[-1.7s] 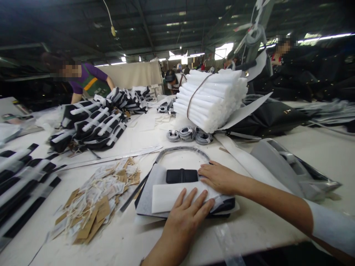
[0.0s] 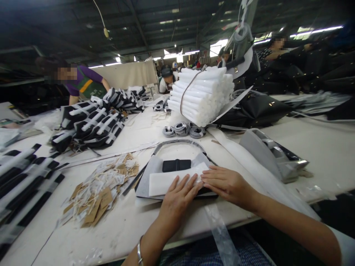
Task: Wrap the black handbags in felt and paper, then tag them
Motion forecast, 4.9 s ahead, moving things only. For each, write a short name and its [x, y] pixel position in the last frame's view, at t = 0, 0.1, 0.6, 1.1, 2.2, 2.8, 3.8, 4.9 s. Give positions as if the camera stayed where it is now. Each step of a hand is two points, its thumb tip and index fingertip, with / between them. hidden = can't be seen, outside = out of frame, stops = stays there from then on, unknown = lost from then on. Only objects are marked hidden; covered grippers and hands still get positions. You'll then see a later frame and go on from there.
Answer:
translucent white paper strip: [214, 216] [214, 216] [213, 219] [213, 217] [215, 202] [217, 227] [206, 184] [200, 177]
left hand: [186, 194]/[202, 183] [186, 194]/[201, 182] [189, 196]/[203, 185] [187, 198]/[206, 190] [201, 205]/[204, 184] [197, 193]/[204, 186] [195, 191]/[200, 190] [191, 191]/[201, 182]
right hand: [208, 186]/[201, 183] [209, 187]/[203, 186] [217, 204]/[208, 201] [236, 229]/[214, 219] [230, 198]/[213, 198] [230, 241]/[214, 235] [197, 172]/[199, 172] [281, 143]/[285, 151]

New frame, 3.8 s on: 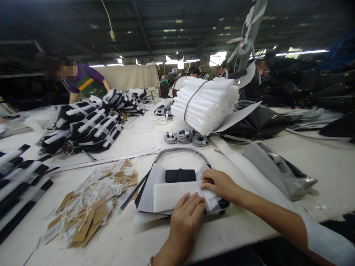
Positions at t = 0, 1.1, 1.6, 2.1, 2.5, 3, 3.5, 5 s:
translucent white paper strip: [210, 197] [214, 193] [214, 192] [217, 193] [217, 192] [212, 192] [210, 195] [212, 190]
left hand: [202, 208]/[207, 207] [197, 207]/[208, 197] [197, 208]/[208, 198] [198, 209]/[210, 199] [197, 209]/[210, 200] stops
right hand: [202, 185]/[204, 185] [289, 159]/[293, 167] [289, 155]/[290, 163] [334, 190]/[326, 196] [325, 204]/[317, 204] [223, 198]/[224, 199] [207, 191]/[205, 187] [192, 172]/[194, 170]

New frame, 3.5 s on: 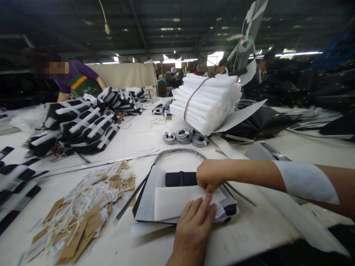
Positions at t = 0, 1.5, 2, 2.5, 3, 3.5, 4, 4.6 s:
black handbag in white felt padding: [183, 193] [183, 193] [183, 193] [183, 193] [186, 194] [196, 187] [199, 186] [196, 184]
translucent white paper strip: [216, 202] [224, 200] [217, 193] [226, 196] [225, 199] [234, 189] [243, 196] [243, 196]
right hand: [211, 196]/[208, 191] [194, 175]/[196, 172] [208, 192]/[188, 173] [199, 179]/[190, 172] [218, 220]/[206, 204] [231, 202]/[218, 192] [215, 234]/[208, 223] [208, 244]/[205, 225]

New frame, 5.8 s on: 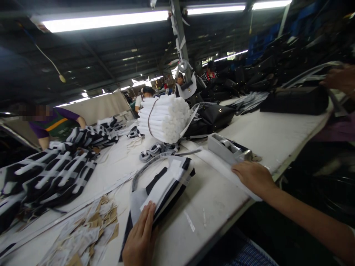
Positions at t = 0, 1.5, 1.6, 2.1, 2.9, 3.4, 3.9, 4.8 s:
black handbag in white felt padding: [160, 191] [150, 181] [151, 184] [162, 192] [168, 208] [173, 206] [175, 204] [179, 200]
translucent white paper strip: hidden hidden [175, 238] [165, 259] [157, 191] [144, 203] [160, 238] [161, 240]
left hand: [150, 223]/[152, 207] [137, 217]/[134, 199] [138, 218]/[137, 200] [150, 232]/[156, 214] [173, 234]/[177, 224] [173, 240]/[179, 223] unknown

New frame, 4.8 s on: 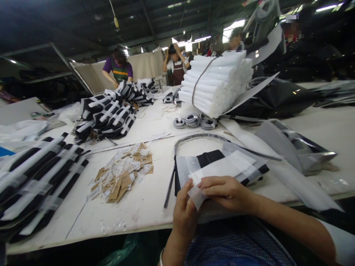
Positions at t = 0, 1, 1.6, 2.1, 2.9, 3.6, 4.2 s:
translucent white paper strip: [196, 191] [201, 198] [203, 202] [205, 199] [203, 191] stops
left hand: [199, 200]/[197, 189] [187, 194]/[201, 178] [190, 191]/[202, 178] [199, 193]/[201, 180] [192, 190]/[202, 180] [200, 194]/[203, 184] [194, 191]/[205, 185]
right hand: [209, 196]/[201, 198] [206, 217]/[208, 216] [208, 221]/[210, 226] [218, 238]/[223, 244] [192, 163]/[187, 163] [211, 190]/[201, 178] [238, 156]/[233, 150]

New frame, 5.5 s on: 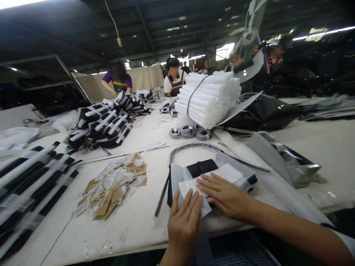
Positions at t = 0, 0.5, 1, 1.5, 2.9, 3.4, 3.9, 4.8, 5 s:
translucent white paper strip: [202, 205] [201, 212] [203, 213] [198, 201] [204, 237] [197, 198] [194, 195] [191, 189] [191, 189]
left hand: [198, 209]/[203, 199] [198, 221]/[206, 209] [206, 224]/[204, 201] [195, 208]/[202, 202] [194, 206]/[199, 202] [191, 206]/[197, 203] [188, 205]/[193, 199] [183, 203]/[196, 195] [184, 204]/[197, 196]
right hand: [209, 201]/[196, 188] [210, 203]/[196, 193] [209, 203]/[195, 193] [209, 207]/[197, 191] [228, 264]/[209, 264] [200, 189]/[193, 192] [191, 184]/[192, 184] [232, 159]/[228, 156] [278, 149]/[274, 147]

